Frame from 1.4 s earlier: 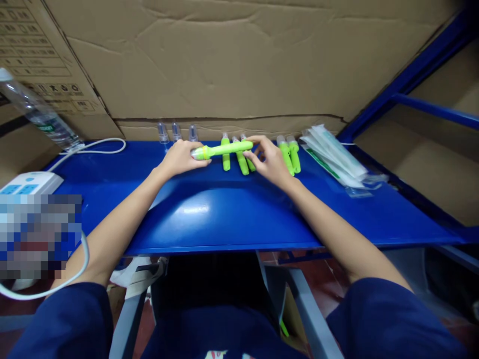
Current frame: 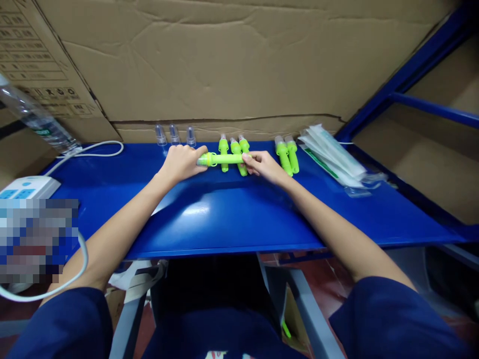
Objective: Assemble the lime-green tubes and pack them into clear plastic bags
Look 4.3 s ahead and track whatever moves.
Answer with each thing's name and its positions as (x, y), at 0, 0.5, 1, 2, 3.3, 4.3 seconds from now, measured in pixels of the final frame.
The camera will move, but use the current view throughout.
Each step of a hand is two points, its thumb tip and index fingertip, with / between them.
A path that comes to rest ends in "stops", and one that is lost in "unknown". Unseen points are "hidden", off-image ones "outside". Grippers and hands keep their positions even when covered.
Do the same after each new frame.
lime-green tube with clear cap: (222, 159) (226, 165) (226, 170) (220, 160) hidden (272, 151)
left hand: (203, 165)/(202, 154) (212, 167)/(210, 152) (211, 175)/(208, 164) (207, 165)/(203, 154) (207, 155)/(198, 124) (195, 157)/(194, 137)
right hand: (239, 154)/(244, 168) (226, 170)/(225, 161) (229, 174)/(227, 168) (233, 164)/(230, 154) unknown

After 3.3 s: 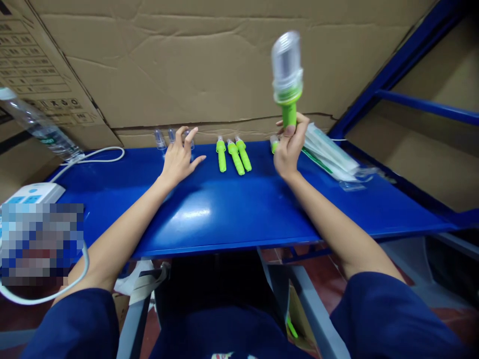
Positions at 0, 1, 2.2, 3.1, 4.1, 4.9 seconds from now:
lime-green tube: (243, 154) (243, 154) (245, 149) (251, 157) (253, 160) (250, 156)
clear plastic cap: (188, 138) (188, 138) (188, 138) (193, 148) (194, 161) (192, 151)
left hand: (206, 157)/(196, 128) (194, 159)/(193, 140) (193, 158)/(191, 141) (197, 158)/(197, 148) (192, 169)/(197, 158) (192, 151)/(190, 151)

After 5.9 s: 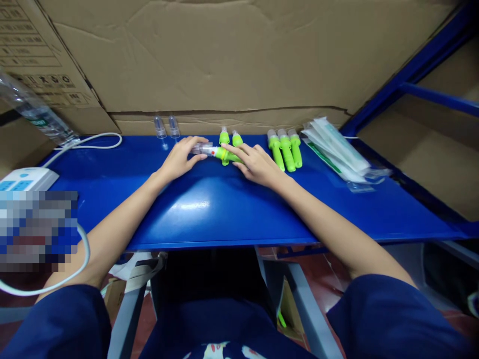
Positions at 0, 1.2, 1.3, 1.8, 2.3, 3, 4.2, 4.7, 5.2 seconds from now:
lime-green tube: (228, 155) (223, 154) (222, 149) (219, 157) (225, 151) (214, 161) (237, 156) (281, 108) (269, 143)
clear plastic cap: (202, 150) (202, 154) (195, 151) (191, 156) (193, 153) (192, 158) (201, 155) (273, 60) (257, 124)
left hand: (206, 156)/(207, 144) (216, 163)/(203, 151) (210, 158)/(198, 148) (201, 161)/(193, 156) (194, 159)/(191, 156) (188, 163)/(188, 158) (202, 154)/(199, 142) (191, 142)/(181, 126) (186, 147)/(185, 137)
right hand: (235, 162)/(223, 143) (229, 159)/(230, 149) (234, 155)/(234, 144) (234, 157)/(237, 161) (234, 148)/(234, 151) (228, 162)/(235, 174) (235, 156)/(239, 159) (269, 116)/(256, 129) (256, 141)/(258, 162)

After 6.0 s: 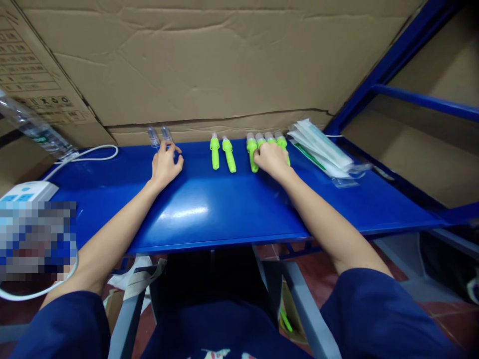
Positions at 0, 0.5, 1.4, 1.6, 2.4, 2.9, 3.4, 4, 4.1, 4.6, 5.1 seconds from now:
lime-green tube: (253, 156) (238, 144) stops
lime-green tube: (229, 155) (229, 155) (229, 155) (231, 155) (237, 141) (224, 147) (220, 155) (221, 153) (222, 154) (219, 146) (217, 152)
clear plastic cap: (166, 135) (167, 137) (184, 151) (186, 155) (181, 149) (182, 148) (188, 159) (194, 155) (197, 156) (194, 153) (190, 156)
left hand: (179, 156)/(180, 152) (172, 146)/(169, 133) (184, 158)/(190, 150) (183, 163)/(193, 155) (187, 151)/(183, 147) (188, 147)/(186, 150) (199, 163)/(193, 156) (198, 161)/(200, 148) (199, 161)/(202, 148) (198, 158)/(197, 147) (195, 163)/(196, 151)
right hand: (250, 150)/(255, 149) (235, 160)/(237, 162) (230, 161)/(230, 158) (230, 164)/(236, 158) (240, 153)/(239, 156) (243, 153)/(236, 147) (233, 157)/(229, 151) (234, 155)/(234, 155) (234, 150)/(237, 159) (232, 138)/(237, 136) (229, 147)/(234, 152)

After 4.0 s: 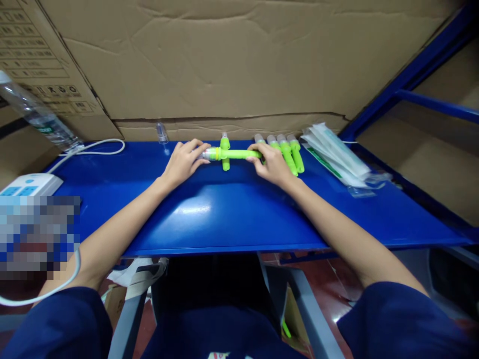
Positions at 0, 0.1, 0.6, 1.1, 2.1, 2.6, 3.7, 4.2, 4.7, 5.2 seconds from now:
lime-green tube: (234, 154) (236, 155) (235, 145) (232, 152) (232, 150) (234, 156) (227, 160) (229, 161) (227, 160) (227, 155)
left hand: (208, 160)/(211, 147) (210, 160)/(213, 147) (208, 157)/(208, 146) (205, 162)/(206, 150) (204, 160)/(205, 150) (208, 162)/(206, 151) (208, 161)/(210, 148) (208, 158)/(212, 147) (201, 154)/(207, 146) (209, 160)/(207, 148)
right hand: (247, 156)/(247, 156) (248, 151)/(250, 161) (248, 139)/(252, 137) (244, 148)/(247, 152) (245, 153)/(245, 147) (244, 154)/(248, 160) (236, 167)/(234, 164) (234, 168)/(236, 165) (234, 169)/(234, 164) (238, 161)/(235, 156)

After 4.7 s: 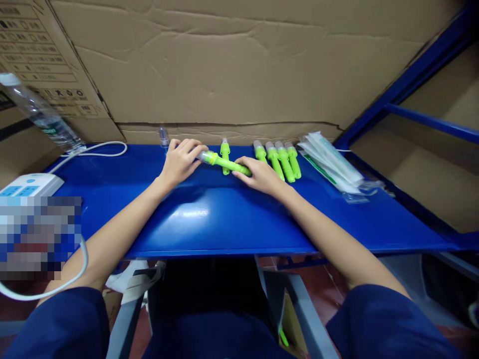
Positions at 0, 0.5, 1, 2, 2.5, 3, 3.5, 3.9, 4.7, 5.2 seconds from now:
lime-green tube: (228, 165) (228, 160) (232, 166) (226, 177) (245, 160) (252, 165) (250, 163) (249, 156) stops
clear plastic cap: (204, 156) (204, 159) (210, 164) (208, 152) (239, 136) (251, 148) (248, 146) (246, 146) (246, 146) hidden
clear plastic cap: (164, 137) (164, 137) (164, 137) (164, 137) (164, 137) (164, 137) (164, 137) (164, 134) (187, 154) (187, 154)
left hand: (202, 158)/(208, 150) (210, 165)/(208, 152) (214, 171)/(212, 158) (208, 161)/(218, 150) (196, 158)/(201, 149) (192, 158)/(195, 156) (179, 151)/(173, 140) (176, 145)/(171, 138) (192, 163)/(196, 157) (191, 165)/(196, 156)
right hand: (234, 173)/(234, 168) (238, 166)/(235, 161) (240, 168)/(236, 165) (222, 188)/(233, 185) (240, 165)/(247, 169) (249, 166)/(257, 163) (246, 159)/(250, 161) (244, 166)/(246, 167) (235, 167)/(238, 166) (219, 147)/(226, 139)

